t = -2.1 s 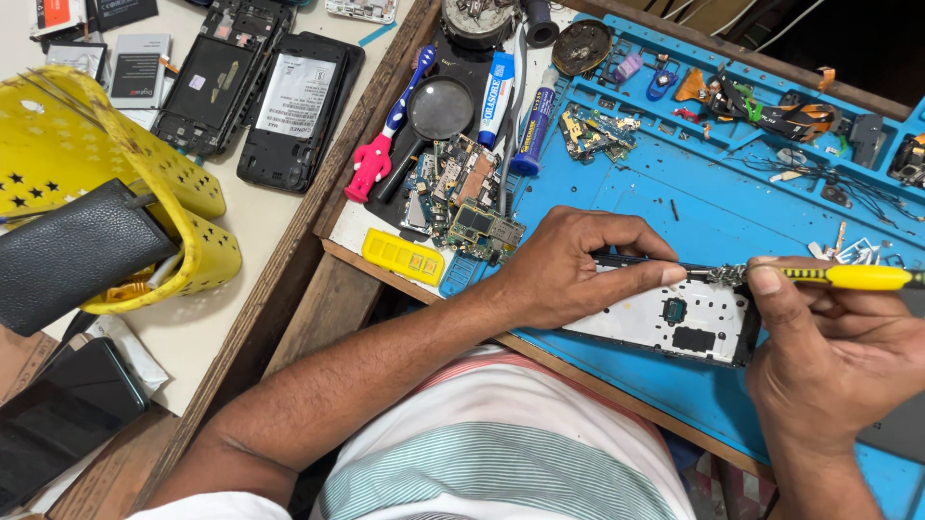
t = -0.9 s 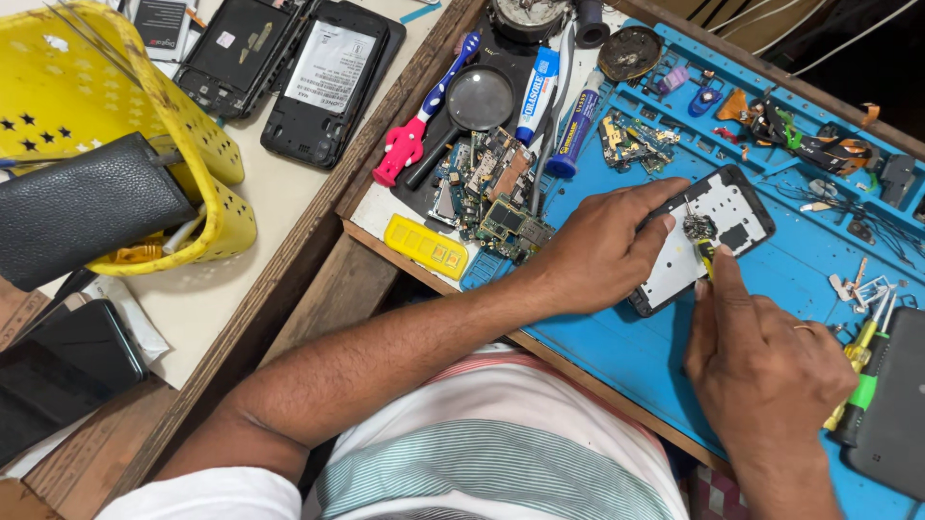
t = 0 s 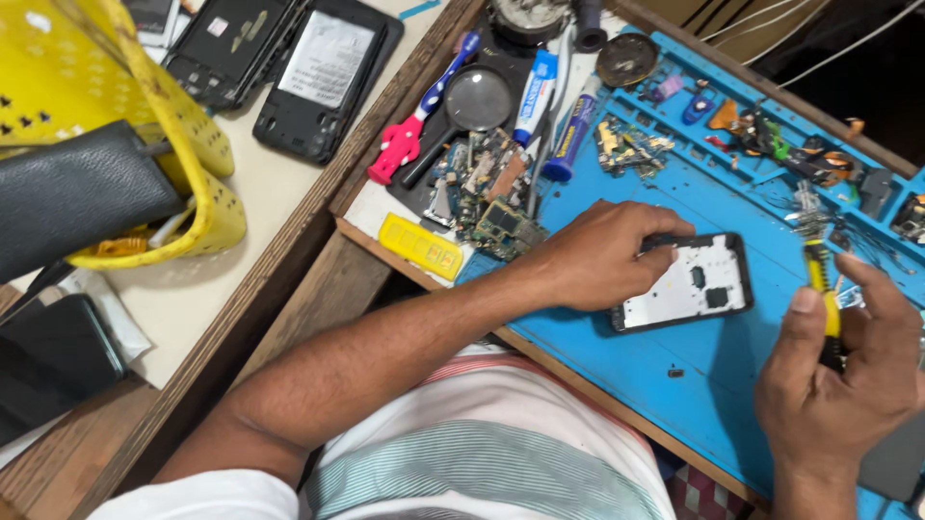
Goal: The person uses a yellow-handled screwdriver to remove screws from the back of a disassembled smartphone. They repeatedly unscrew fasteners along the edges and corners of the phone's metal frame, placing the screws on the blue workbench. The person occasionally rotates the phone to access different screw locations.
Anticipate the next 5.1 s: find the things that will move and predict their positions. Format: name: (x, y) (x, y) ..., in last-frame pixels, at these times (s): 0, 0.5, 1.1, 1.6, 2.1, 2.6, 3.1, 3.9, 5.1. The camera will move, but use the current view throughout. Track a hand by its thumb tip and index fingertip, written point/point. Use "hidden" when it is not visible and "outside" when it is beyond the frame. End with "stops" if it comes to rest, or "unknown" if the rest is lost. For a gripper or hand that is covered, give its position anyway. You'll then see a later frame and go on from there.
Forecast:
disassembled smartphone with silver plate and black frame: (672, 283) (698, 309) (695, 315) (697, 316) (699, 318) (699, 316) (706, 314) (706, 317) (725, 299)
yellow and black handled screwdriver: (822, 286) (851, 315) (845, 302) (846, 300) (838, 298) (843, 300) (855, 310) (842, 315) (882, 292)
left hand: (672, 255)/(687, 233) (693, 301)/(686, 265) (688, 306)/(699, 279) (688, 305)/(699, 281) (691, 306)/(703, 280) (692, 306)/(701, 281) (697, 308)/(704, 284) (710, 326)/(696, 305) (686, 350)/(769, 255)
right hand: (812, 302)/(850, 275) (835, 325)/(856, 316) (855, 296)/(848, 295) (854, 294)/(849, 295) (848, 289)/(842, 293) (854, 286)/(849, 288) (863, 298)/(860, 301) (849, 309)/(840, 320) (892, 366)/(861, 362)

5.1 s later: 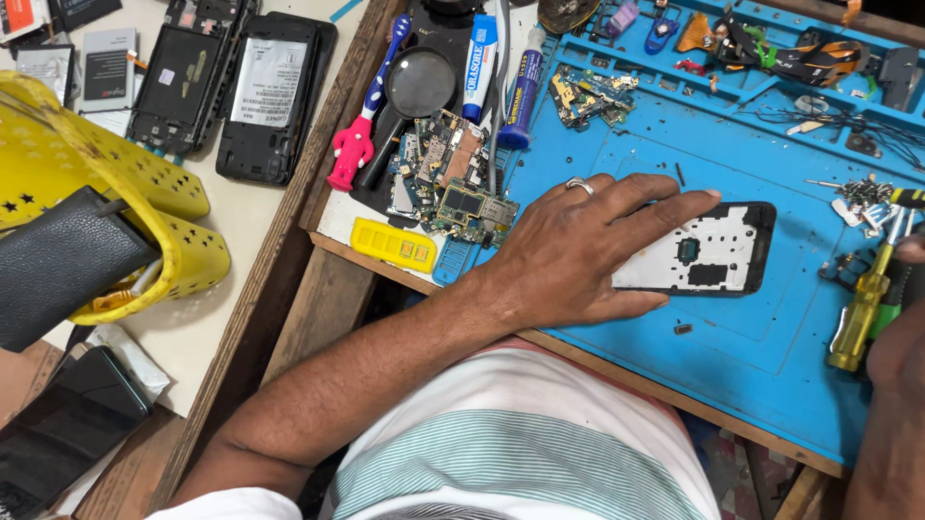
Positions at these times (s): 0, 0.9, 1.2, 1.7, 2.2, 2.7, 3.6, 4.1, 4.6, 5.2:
disassembled smartphone with silver plate and black frame: (682, 250) (674, 226) (673, 228) (653, 231) (651, 230) (662, 230) (667, 229) (672, 234) (659, 237) (655, 241)
yellow and black handled screwdriver: (911, 198) (888, 256) (873, 254) (826, 251) (780, 262) (833, 260) (830, 270) (903, 241) (866, 250) (844, 244)
left hand: (658, 310)/(713, 196) (647, 287)/(691, 172) (645, 286)/(691, 176) (640, 289)/(678, 164) (639, 290)/(681, 171) (641, 286)/(684, 172) (645, 284)/(687, 184) (645, 288)/(687, 188) (646, 291)/(673, 183) (644, 296)/(673, 187)
right hand: outside/(897, 281) outside/(903, 286) (912, 263)/(884, 259) (841, 248)/(837, 260) (770, 248)/(769, 257) (839, 252)/(844, 261) (817, 268)/(830, 265) outside/(913, 262) (882, 241)/(875, 252) (825, 230)/(830, 249)

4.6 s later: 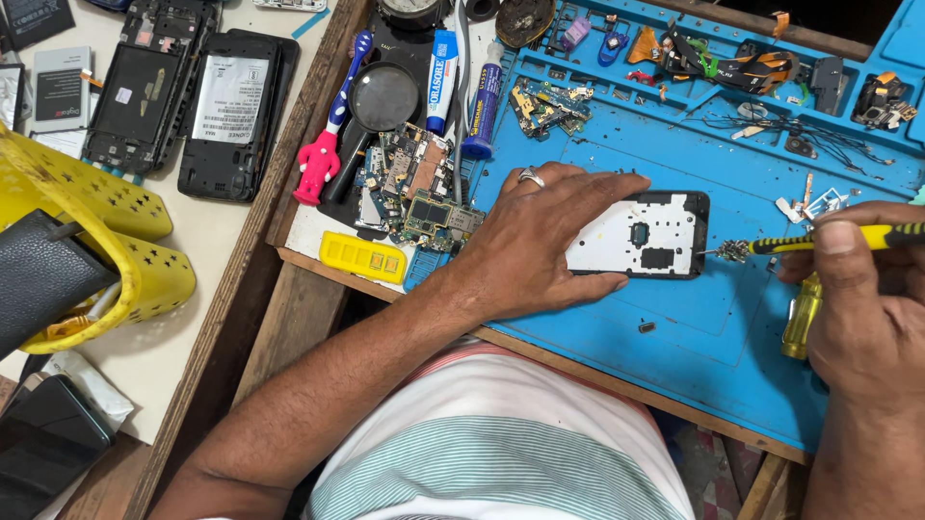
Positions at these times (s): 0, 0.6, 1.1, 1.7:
yellow and black handled screwdriver: (818, 241) (798, 237) (800, 228) (777, 221)
right hand: (832, 233)/(827, 243) (781, 224)/(786, 241) (778, 237)/(806, 236) (745, 239)/(825, 192)

